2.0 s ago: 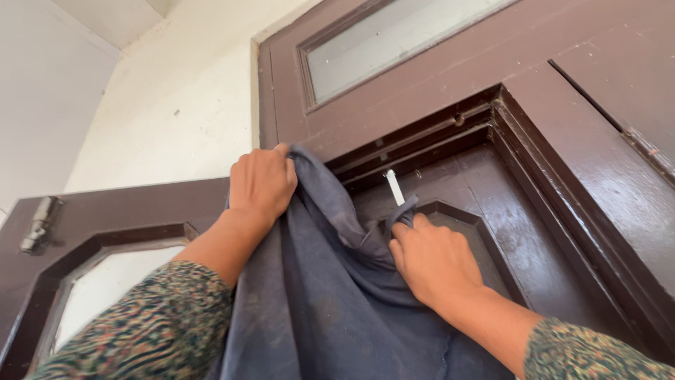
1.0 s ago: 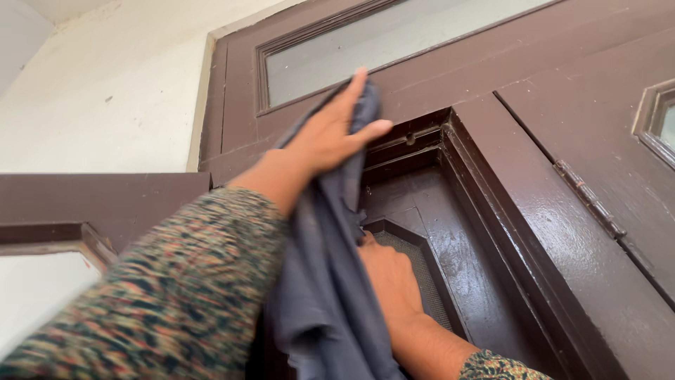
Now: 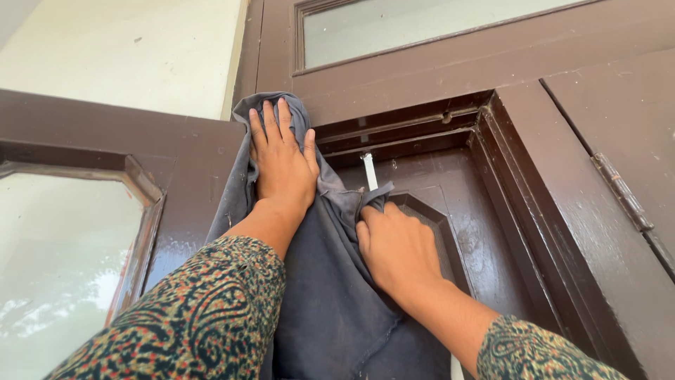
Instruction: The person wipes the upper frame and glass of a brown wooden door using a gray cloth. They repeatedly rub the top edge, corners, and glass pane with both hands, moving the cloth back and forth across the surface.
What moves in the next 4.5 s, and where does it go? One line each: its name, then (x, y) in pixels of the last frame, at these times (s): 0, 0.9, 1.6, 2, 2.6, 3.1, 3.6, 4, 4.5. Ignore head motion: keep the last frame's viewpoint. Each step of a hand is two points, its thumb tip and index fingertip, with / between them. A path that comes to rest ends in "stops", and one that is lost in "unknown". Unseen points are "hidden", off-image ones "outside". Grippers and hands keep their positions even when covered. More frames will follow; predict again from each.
gray cloth: (322, 259) (350, 338) outside outside outside outside outside outside (466, 241)
left hand: (311, 132)/(278, 101) (316, 266)/(299, 211) (345, 358)/(321, 306) (353, 267)/(353, 291) (345, 331)/(374, 368) (336, 372)/outside (352, 375)/outside outside (391, 145)/(426, 152)
right hand: (361, 222)/(370, 220) (357, 227)/(370, 229) (368, 248)/(379, 238) (394, 259)/(402, 239) (435, 247)/(443, 282) outside/(469, 353) outside outside (504, 250)/(505, 233)

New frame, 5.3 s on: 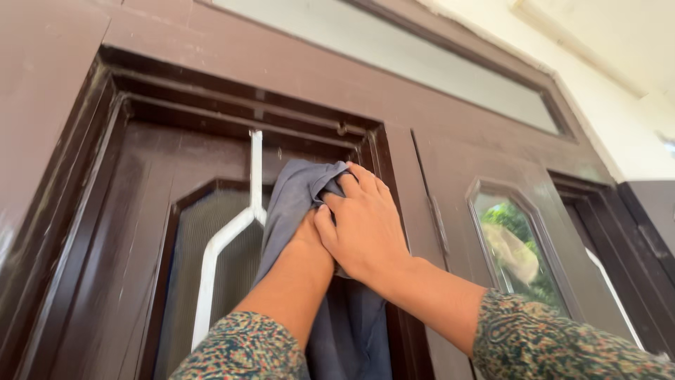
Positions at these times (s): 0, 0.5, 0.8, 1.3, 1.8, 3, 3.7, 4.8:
gray cloth: (322, 253) (337, 256) (341, 265) (329, 279) (366, 268) (350, 290) (325, 325) (239, 283)
left hand: (369, 209)/(362, 182) (374, 188)/(384, 178) (371, 217)/(374, 210) (329, 251)/(333, 239) (391, 197)/(385, 172) (394, 238)/(398, 218) (309, 264)/(319, 233) (244, 196)/(217, 207)
right hand: (322, 209)/(330, 202) (326, 201)/(339, 203) (323, 200)/(332, 199) (325, 219)/(338, 215) (346, 190)/(366, 177) (346, 215)/(363, 187) (359, 233)/(372, 227) (261, 164)/(266, 207)

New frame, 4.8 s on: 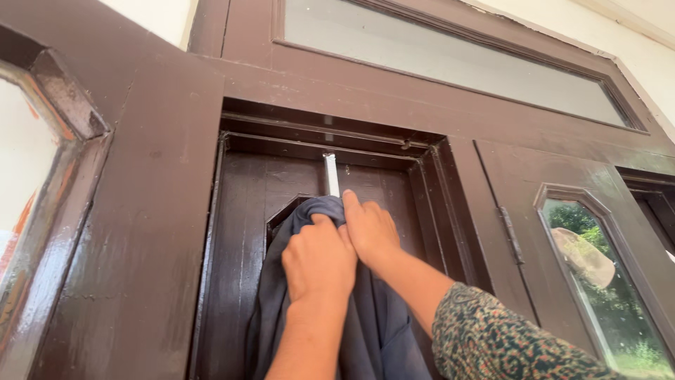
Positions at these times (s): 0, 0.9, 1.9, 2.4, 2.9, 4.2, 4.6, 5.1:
gray cloth: (343, 296) (332, 319) (299, 285) (277, 261) (267, 250) (285, 246) (286, 236) (285, 232)
left hand: (345, 224)/(321, 232) (318, 267)/(290, 276) (302, 215)/(267, 161) (289, 181)/(251, 147) (294, 193)/(267, 160) (285, 194)/(271, 171) (305, 182)/(315, 169) (298, 194)/(291, 175)
right hand: (353, 193)/(353, 227) (357, 236)/(355, 277) (315, 146)/(305, 168) (259, 206)/(260, 183) (227, 191)/(271, 142) (274, 182)/(287, 135) (303, 192)/(346, 152) (275, 171)/(303, 138)

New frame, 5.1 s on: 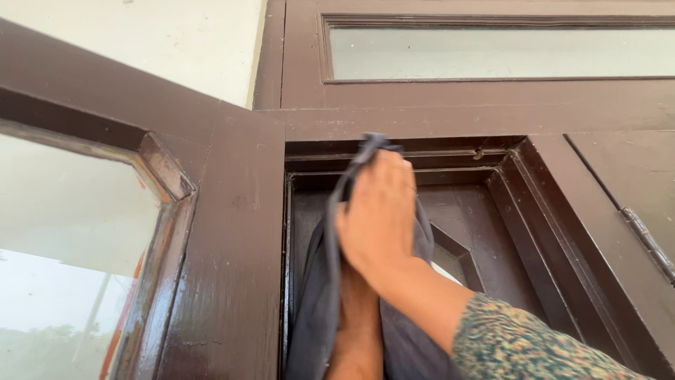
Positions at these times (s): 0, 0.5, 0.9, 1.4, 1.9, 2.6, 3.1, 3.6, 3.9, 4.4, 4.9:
gray cloth: (364, 269) (329, 257) (350, 253) (347, 271) (379, 282) (428, 267) (484, 271) (493, 270) (498, 256) (523, 268) (553, 267)
left hand: (372, 226)/(361, 207) (360, 265)/(348, 240) (356, 274)/(345, 246) (348, 259)/(339, 224) (369, 277)/(356, 273) (392, 235)/(392, 202) (513, 207)/(500, 182) (505, 212)/(492, 189) (507, 201)/(500, 177) (521, 220)/(501, 184) (525, 207)/(514, 163)
right hand: (344, 202)/(369, 162) (288, 206)/(285, 149) (327, 189)/(353, 143) (311, 190)/(296, 153) (401, 191)/(395, 153) (474, 187)/(487, 163) (504, 196)/(509, 154) (512, 217)/(508, 200) (512, 200)/(505, 155) (522, 199)/(518, 169) (555, 197)/(559, 174)

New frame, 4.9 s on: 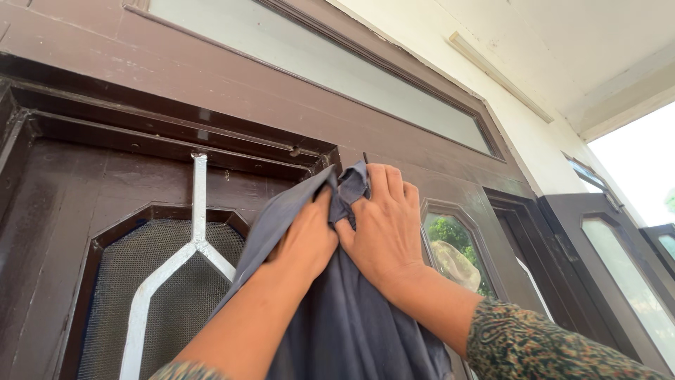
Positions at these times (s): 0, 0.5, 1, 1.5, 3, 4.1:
gray cloth: (332, 290) (343, 281) (347, 282) (350, 289) outside (408, 351)
left hand: (325, 226)/(326, 181) (348, 189)/(326, 157) (346, 192)/(303, 165) (337, 203)/(296, 177) (326, 371)/(330, 297) (429, 285)/(413, 250)
right hand: (345, 222)/(352, 200) (345, 211)/(348, 181) (349, 216)/(345, 185) (348, 219)/(346, 188) outside/(383, 342) outside

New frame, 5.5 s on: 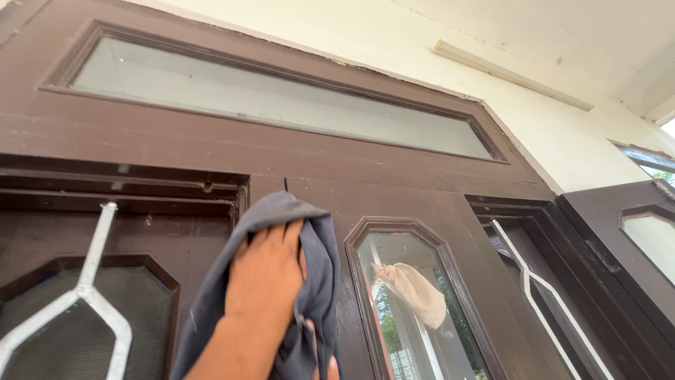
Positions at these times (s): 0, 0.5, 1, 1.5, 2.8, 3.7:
gray cloth: (274, 285) (288, 286) (176, 214) (228, 181) (168, 198) (112, 171)
left hand: (300, 247)/(296, 212) (308, 277)/(301, 235) (169, 163)/(145, 102) (177, 94)/(140, 85) (113, 130)/(82, 86) (63, 37)/(44, 16)
right hand: (253, 361)/(268, 321) (243, 368)/(245, 330) (261, 274)/(256, 257) (261, 190)/(268, 142) (236, 208)/(227, 170) (102, 205)/(133, 165)

